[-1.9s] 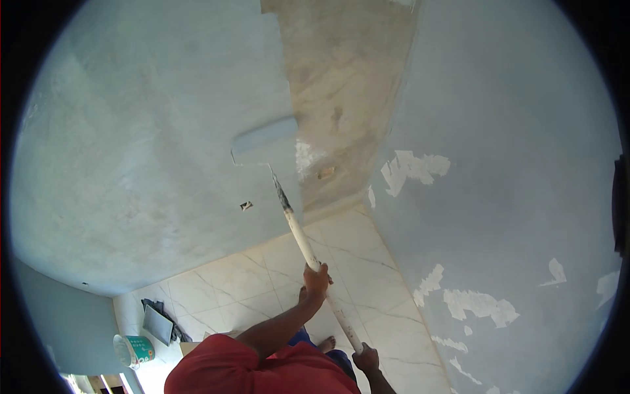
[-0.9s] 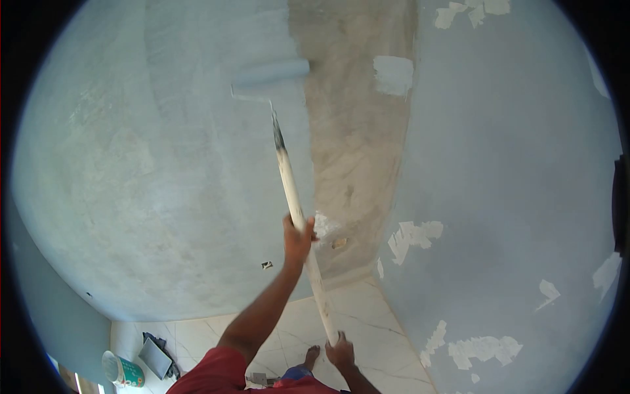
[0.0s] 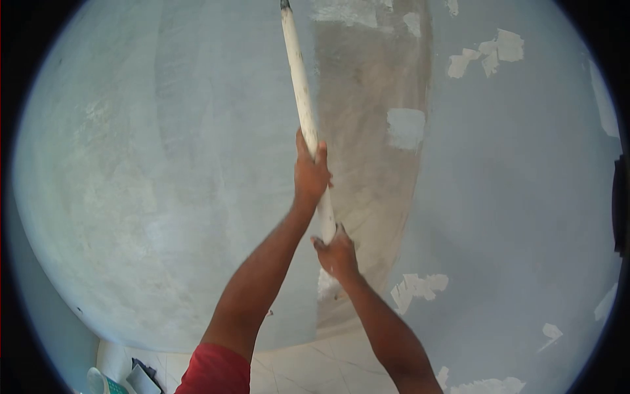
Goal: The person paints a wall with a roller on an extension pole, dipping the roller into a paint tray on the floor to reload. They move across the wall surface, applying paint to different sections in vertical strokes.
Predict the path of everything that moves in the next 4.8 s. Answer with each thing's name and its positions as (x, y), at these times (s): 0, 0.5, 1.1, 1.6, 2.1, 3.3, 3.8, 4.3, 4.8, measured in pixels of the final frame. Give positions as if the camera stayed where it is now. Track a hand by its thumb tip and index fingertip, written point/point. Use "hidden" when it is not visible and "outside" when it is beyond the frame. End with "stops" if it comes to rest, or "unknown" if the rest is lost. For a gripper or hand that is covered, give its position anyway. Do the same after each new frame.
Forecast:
paint roller on white extension pole: (300, 84) (286, 100) (300, 291) (307, 296) (303, 140) (284, 37) outside (284, 25) outside
left hand: (324, 145)/(300, 130) (303, 162)/(283, 150) (333, 374)/(315, 364) (341, 382)/(326, 371) (335, 230)/(305, 211) (300, 81)/(277, 65) outside (299, 63)/(278, 50) outside
right hand: (315, 239)/(333, 227) (295, 240)/(306, 233) outside outside (336, 306)/(344, 289) (298, 158)/(310, 143) (282, 46)/(291, 43) (297, 142)/(308, 125) (262, 45)/(276, 35)

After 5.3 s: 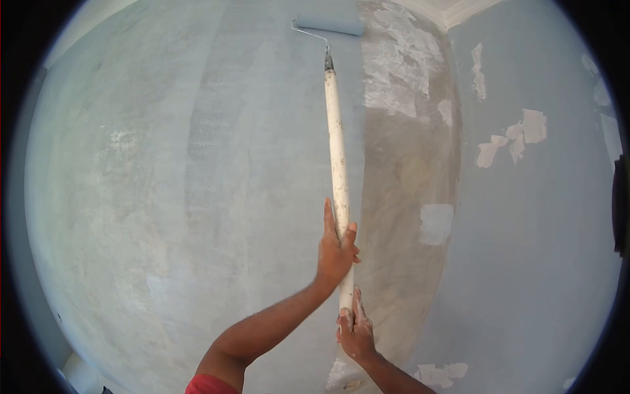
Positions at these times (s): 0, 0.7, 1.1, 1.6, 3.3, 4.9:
paint roller on white extension pole: (337, 148) (319, 58) (315, 210) (334, 119) (330, 380) (327, 347)
left hand: (355, 222)/(326, 199) (331, 101)/(310, 85) (322, 328)/(300, 305) (343, 182)/(321, 158) outside outside
right hand: (344, 306)/(358, 282) (322, 168)/(338, 145) (309, 372)/(321, 355) (332, 249)/(345, 227) outside outside

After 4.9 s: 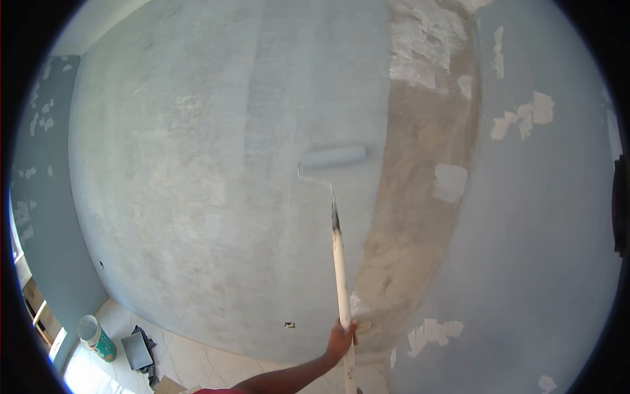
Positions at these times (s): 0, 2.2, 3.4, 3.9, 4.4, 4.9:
paint roller on white extension pole: (340, 261) hidden hidden (318, 156) (309, 324) (317, 340)

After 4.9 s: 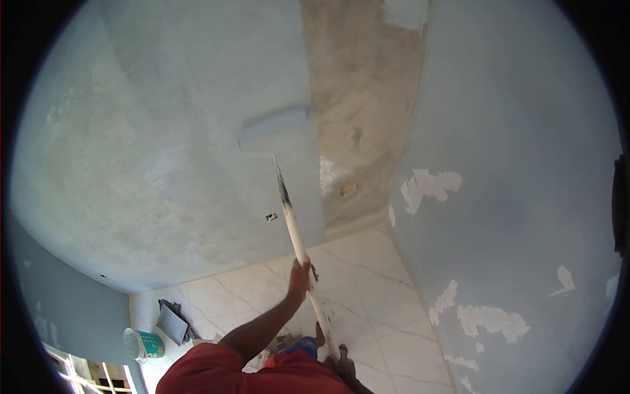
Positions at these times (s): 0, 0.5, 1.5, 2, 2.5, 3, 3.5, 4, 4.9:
paint roller on white extension pole: (294, 234) (305, 220) (298, 305) (208, 309) (173, 300) (137, 308) (127, 323) (135, 343) (150, 346)
left hand: (307, 256)/(308, 262) (322, 240)/(320, 241) (326, 306)/(325, 310) (222, 297)/(225, 304) (186, 296)/(185, 302) (179, 351)/(187, 355) (147, 366)/(155, 370) (130, 342)/(140, 346) (171, 359)/(171, 360)
right hand: (330, 357)/(340, 353) (345, 340)/(354, 337) (402, 343)/(401, 326) (288, 293)/(280, 276) (195, 275)/(197, 275) (143, 288)/(146, 289) (129, 315)/(131, 314) (143, 348)/(145, 345) (146, 366)/(147, 360)

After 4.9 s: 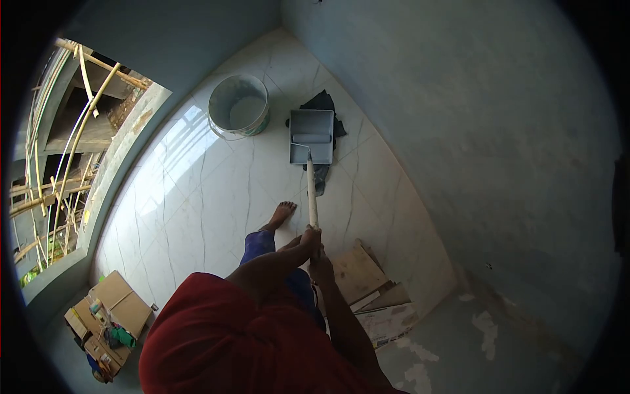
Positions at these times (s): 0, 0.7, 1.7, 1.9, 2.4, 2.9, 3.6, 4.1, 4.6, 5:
paint roller on white extension pole: (312, 197) (313, 185) (314, 178) (312, 186) (311, 194) (312, 191) (310, 200) (315, 196) (313, 197) (313, 203)
left hand: (321, 238)/(316, 234) (320, 228)/(316, 225) (321, 214)/(313, 213) (321, 220)/(316, 219) (317, 244)/(318, 240) (318, 238)/(314, 231) (314, 248)/(315, 239) (323, 242)/(313, 229) (319, 242)/(314, 231) (320, 243)/(315, 241)
right hand: (312, 259)/(316, 244) (314, 249)/(319, 232) (314, 240)/(318, 228) (310, 250)/(316, 234) (312, 254)/(316, 238) (313, 252)/(315, 237) (307, 261)/(312, 248) (317, 268)/(319, 251) stops

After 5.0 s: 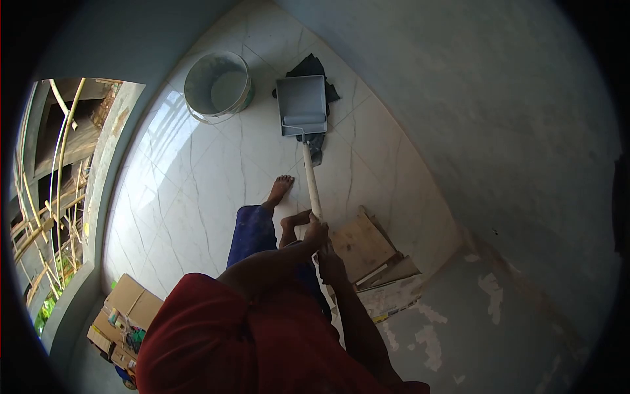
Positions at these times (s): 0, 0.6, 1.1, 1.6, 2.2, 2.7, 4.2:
paint roller on white extension pole: (311, 183) (309, 175) (318, 185) (305, 190) (308, 193) (303, 189) (352, 360)
left hand: (323, 223)/(317, 221) (325, 221)/(317, 205) (331, 223)/(326, 215) (310, 235)/(308, 226) (314, 241)/(313, 237) (310, 200)/(306, 205) (354, 354)/(352, 351)
right hand: (319, 255)/(323, 239) (317, 247)/(320, 228) (323, 259)/(338, 245) (302, 272)/(315, 259) (310, 286)/(322, 270) (304, 309)/(317, 300) (316, 374)/(321, 365)

